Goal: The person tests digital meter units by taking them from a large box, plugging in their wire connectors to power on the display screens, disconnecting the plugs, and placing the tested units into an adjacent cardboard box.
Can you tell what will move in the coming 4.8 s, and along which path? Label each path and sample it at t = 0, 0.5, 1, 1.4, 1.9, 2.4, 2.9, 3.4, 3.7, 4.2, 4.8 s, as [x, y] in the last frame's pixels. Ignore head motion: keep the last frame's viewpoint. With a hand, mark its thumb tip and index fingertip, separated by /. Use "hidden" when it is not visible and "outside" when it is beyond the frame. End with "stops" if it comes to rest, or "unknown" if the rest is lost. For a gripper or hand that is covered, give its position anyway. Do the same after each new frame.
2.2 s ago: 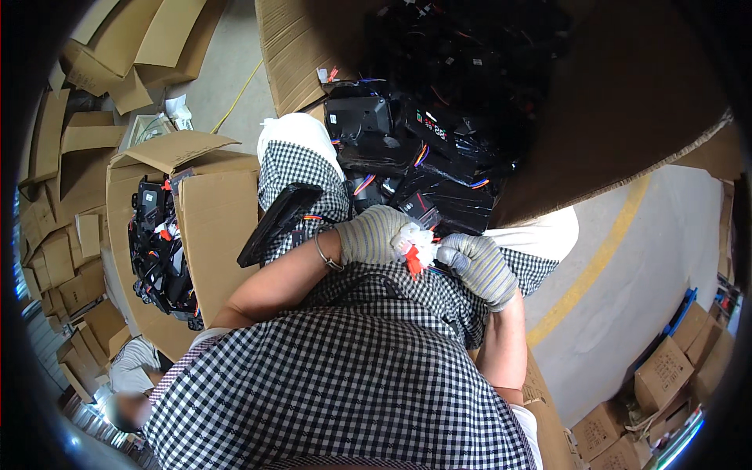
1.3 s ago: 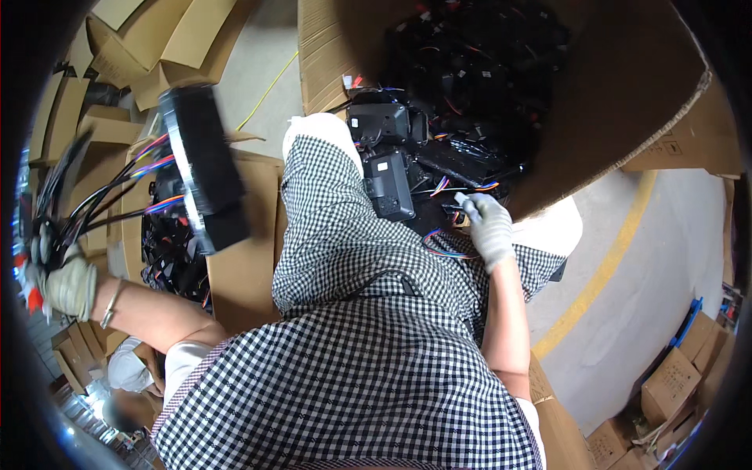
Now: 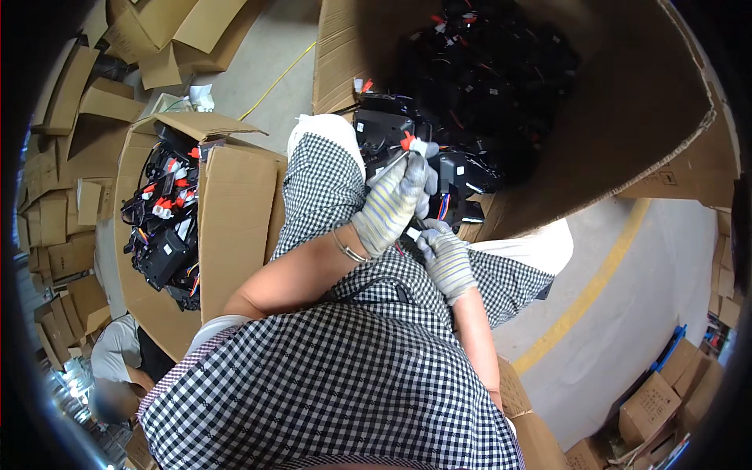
multicolored test cable with white plug: [417, 239] [444, 251] [444, 262] [450, 319] [423, 245] [454, 199] [438, 205] [447, 217] [454, 226] [470, 248] [448, 245]
black digital meter with wires: [452, 179] [452, 194] [446, 189] [474, 170] [431, 185] [446, 179] [450, 187] [456, 182] [453, 184] [448, 186] [441, 188]
black digital meter with wires: hidden hidden hidden hidden hidden hidden hidden [466, 151] [471, 164] [470, 177] [467, 172]
left hand: [422, 160]/[434, 158] [410, 251]/[416, 241] [415, 272]/[412, 262] [412, 304]/[428, 295] [400, 246]/[401, 227] [389, 204]/[395, 207] [386, 189]/[393, 189] [472, 241]/[484, 232] [480, 243]/[488, 239] [450, 203]/[450, 197] [417, 235]/[413, 237]
right hand: [423, 241]/[422, 237] [440, 245]/[442, 242] [435, 215]/[448, 207] [481, 193]/[476, 184] [437, 256]/[422, 249] [483, 118]/[485, 127] [479, 155]/[481, 160] [417, 244]/[416, 244] [409, 249]/[413, 247] [511, 244]/[491, 238] [447, 243]/[444, 242]

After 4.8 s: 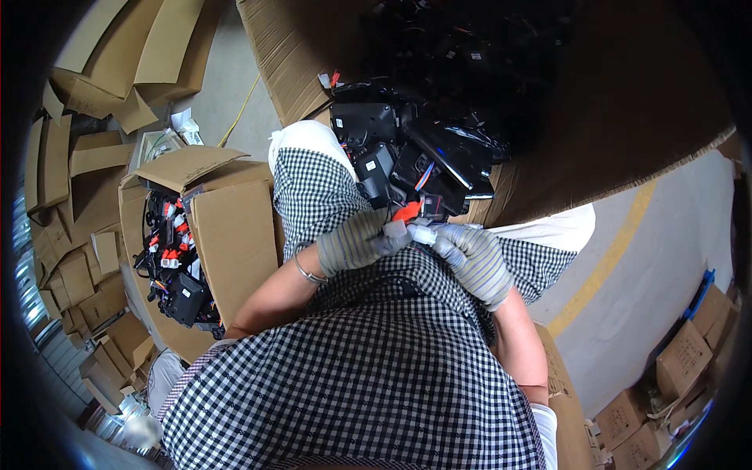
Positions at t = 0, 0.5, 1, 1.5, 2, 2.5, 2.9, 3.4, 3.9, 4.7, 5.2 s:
multicolored test cable with white plug: [439, 242] [417, 234] [445, 170] [460, 150] [462, 193] [418, 239] [422, 245] [454, 170] [452, 154] [453, 233] [430, 207]
black digital meter with wires: [423, 182] [422, 181] [421, 181] [423, 167] [420, 176] hidden hidden hidden hidden hidden hidden
black digital meter with wires: [449, 159] [446, 162] [453, 169] [454, 145] [454, 158] [420, 178] [421, 179] [416, 174] [427, 169] hidden hidden
black digital meter with wires: hidden hidden hidden hidden hidden hidden hidden hidden [463, 102] [430, 121] [432, 123]
left hand: [404, 238]/[402, 238] [386, 235]/[394, 234] [367, 235]/[378, 224] [364, 197]/[382, 200] [372, 214]/[380, 217] [379, 205]/[384, 198] [384, 182]/[382, 187] [374, 182]/[377, 181] [360, 160]/[378, 160] [392, 189]/[392, 181] [393, 203]/[390, 187]
right hand: [438, 241]/[435, 238] [423, 239]/[425, 237] [454, 80]/[461, 87] [436, 36]/[450, 34] [501, 137]/[501, 138] [428, 232]/[417, 209] [427, 234]/[416, 215] [454, 147]/[448, 141] [451, 140]/[449, 142] [540, 231]/[537, 221] [430, 207]/[425, 222]

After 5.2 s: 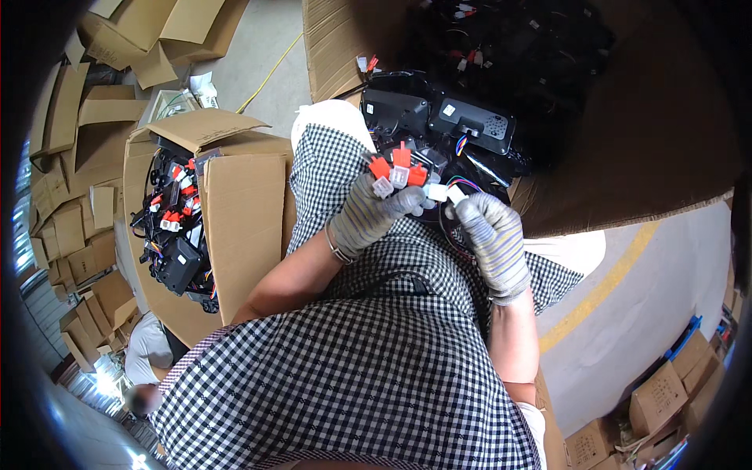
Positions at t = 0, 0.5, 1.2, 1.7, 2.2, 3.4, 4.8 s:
multicolored test cable with white plug: [461, 206] [443, 249] [443, 249] [443, 248] [450, 232] [476, 189] [476, 213]
black digital meter with wires: [474, 122] [461, 134] [491, 125] [439, 174] [155, 206] hidden hidden
left hand: [422, 196]/[419, 179] [391, 238]/[403, 225] [417, 287]/[431, 266] [338, 173]/[359, 160] [57, 273]/[50, 267] [497, 41]/[488, 31] [396, 203]/[415, 154]
right hand: [461, 206]/[452, 221] [468, 164]/[475, 157] [498, 161]/[498, 134] [459, 260]/[443, 249] [464, 246]/[459, 233] [473, 153]/[467, 162] [486, 216]/[467, 212]

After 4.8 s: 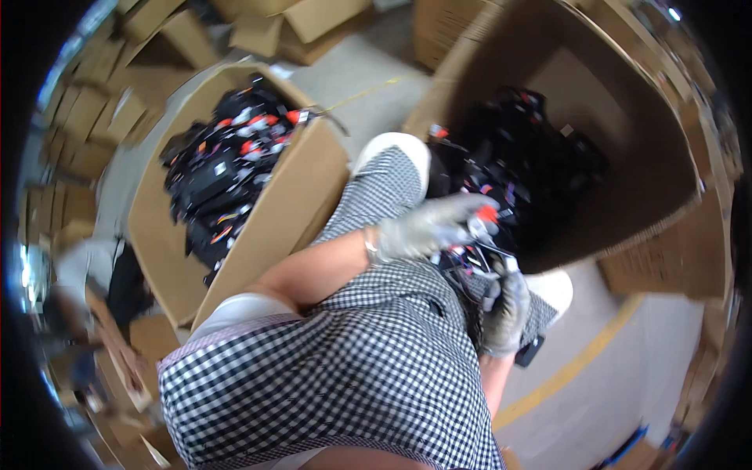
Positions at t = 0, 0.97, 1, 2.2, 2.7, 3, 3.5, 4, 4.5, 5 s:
multicolored test cable with white plug: [508, 270] [457, 301] [459, 300] [470, 287] [488, 273] [505, 258] [460, 257] [465, 300] [455, 294] [494, 282]
bunch of black meter units with wires: [470, 241] [472, 227] [474, 225] [470, 194] [488, 206] [477, 208] [484, 212] [494, 214] [502, 193] [467, 192]
left hand: [477, 237]/[493, 212] [442, 305]/[447, 296] [444, 305]/[448, 298] [424, 180]/[435, 176] [474, 223]/[485, 207] [459, 239]/[472, 218] [442, 258]/[456, 237] [451, 283]/[464, 267] [444, 277]/[450, 262] [428, 224]/[435, 211]
right hand: [517, 273]/[498, 269] [464, 298]/[455, 313] [464, 297]/[455, 312] [488, 261]/[492, 263] [462, 262]/[467, 261] [502, 265]/[490, 268] [474, 256]/[459, 274] [524, 221]/[526, 213] [505, 228]/[499, 212] [522, 256]/[520, 258]

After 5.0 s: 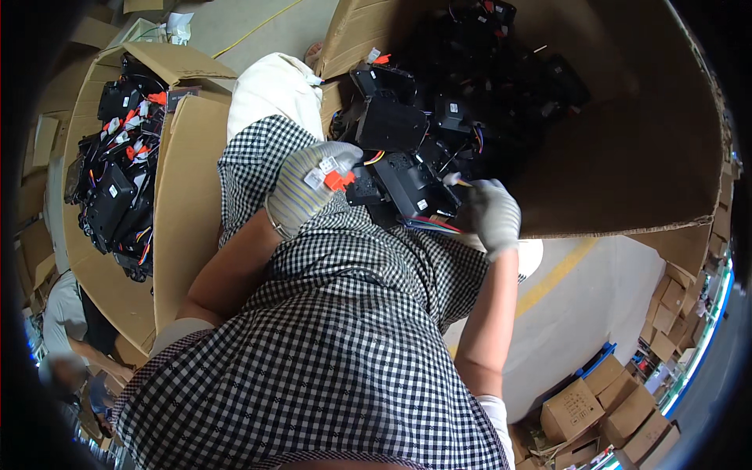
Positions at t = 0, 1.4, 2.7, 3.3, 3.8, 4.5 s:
multicolored test cable with white plug: [441, 221] [419, 195] [365, 218] [394, 193] [493, 189] [415, 189]
bunch of black meter units with wires: [391, 126] [388, 124] [429, 140] [444, 88] [416, 97] [402, 105]
black digital meter with wires: hidden hidden hidden hidden [464, 163] [438, 162]
left hand: [348, 171]/[354, 155] [390, 187]/[397, 171] [340, 211]/[358, 197] outside [394, 163]/[400, 156] [383, 190]/[399, 166]
right hand: [469, 189]/[468, 191] [429, 189]/[418, 194] [373, 223]/[362, 223] [437, 153]/[430, 156] [547, 194]/[538, 172] [424, 189]/[406, 205]

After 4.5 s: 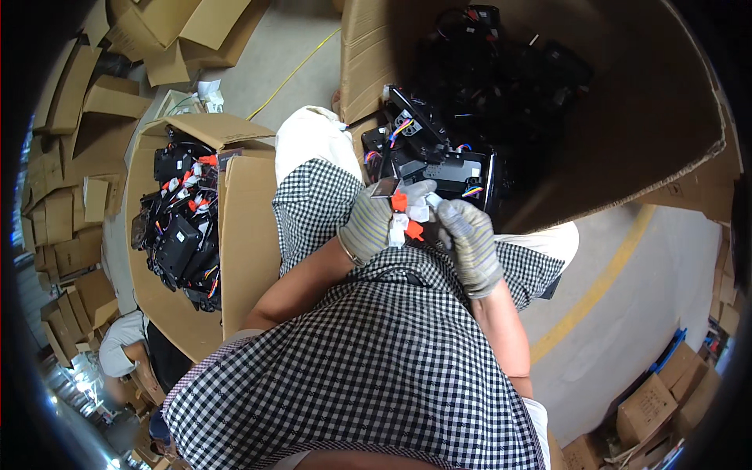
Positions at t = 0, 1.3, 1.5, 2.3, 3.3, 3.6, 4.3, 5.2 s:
multicolored test cable with white plug: [437, 206] [459, 192] [462, 190] [479, 170] [430, 196] [480, 177] hidden hidden
bunch of black meter units with wires: [414, 132] [428, 140] [419, 129] [417, 106] [407, 125] [409, 129] [404, 121] [414, 129]
black digital meter with wires: [458, 176] [474, 208] [457, 185] [475, 146] hidden hidden hidden hidden
black digital meter with wires: hidden hidden hidden hidden [476, 139] [487, 139] [482, 149] [470, 181]
left hand: [414, 212]/[424, 187] [401, 231]/[409, 219] [395, 179]/[392, 174] [447, 129]/[454, 141] [380, 175]/[390, 172] [400, 186]/[408, 180] [419, 164]/[433, 148] [435, 221]/[447, 217]
right hand: [445, 204]/[433, 222] [421, 223]/[412, 223] [482, 166]/[472, 171] [529, 135]/[524, 134] [446, 192]/[449, 189] [517, 156]/[502, 152] [437, 195]/[439, 189] [424, 231]/[422, 220]

